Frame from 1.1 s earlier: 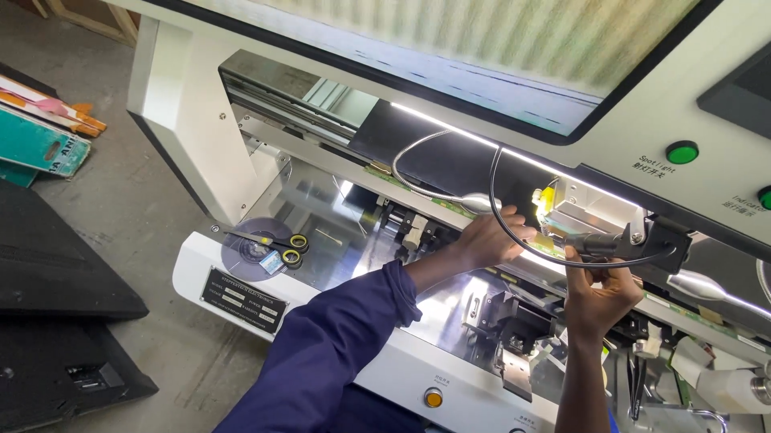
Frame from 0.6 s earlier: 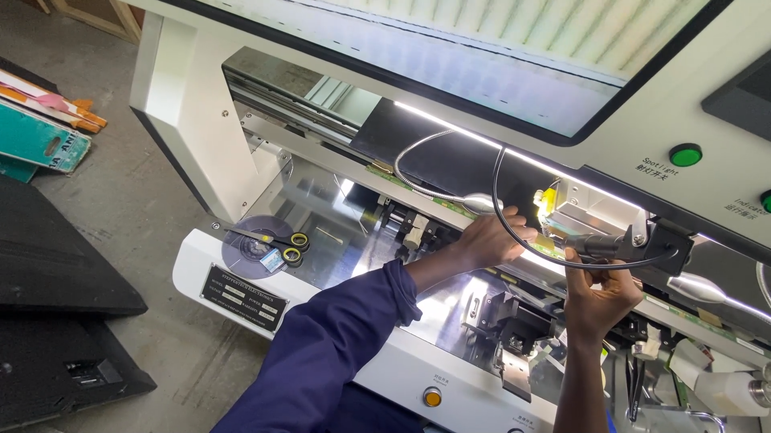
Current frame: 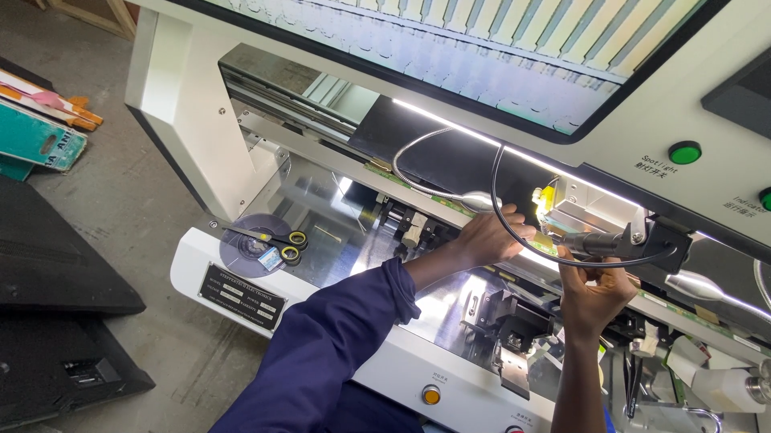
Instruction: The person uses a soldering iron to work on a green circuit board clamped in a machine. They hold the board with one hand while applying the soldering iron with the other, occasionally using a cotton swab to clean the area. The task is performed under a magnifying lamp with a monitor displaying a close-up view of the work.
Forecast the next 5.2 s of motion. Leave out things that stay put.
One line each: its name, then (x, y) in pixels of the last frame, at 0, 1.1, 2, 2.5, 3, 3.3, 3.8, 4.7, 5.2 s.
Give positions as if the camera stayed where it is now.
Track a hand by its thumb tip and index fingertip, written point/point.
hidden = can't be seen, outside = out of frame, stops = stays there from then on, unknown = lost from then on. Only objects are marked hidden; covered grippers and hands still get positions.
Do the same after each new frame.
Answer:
right hand: (560, 248)/(576, 251) (564, 249)/(578, 248) (565, 249)/(577, 253) (565, 249)/(577, 254) (566, 249)/(578, 251) (566, 249)/(579, 252) (565, 256)/(577, 263) (547, 264)/(546, 256) (548, 262)/(545, 251)

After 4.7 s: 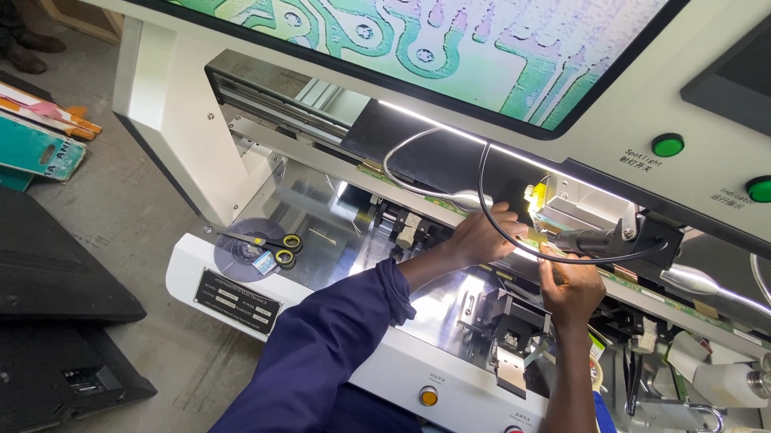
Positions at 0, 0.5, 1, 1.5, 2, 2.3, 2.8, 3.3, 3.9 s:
left hand: (510, 230)/(512, 238) (510, 231)/(513, 237) (512, 230)/(517, 236) (510, 230)/(519, 235) (511, 231)/(518, 236) (510, 231)/(519, 235) (509, 230)/(515, 232) (509, 237)/(523, 237) (511, 228)/(521, 225)

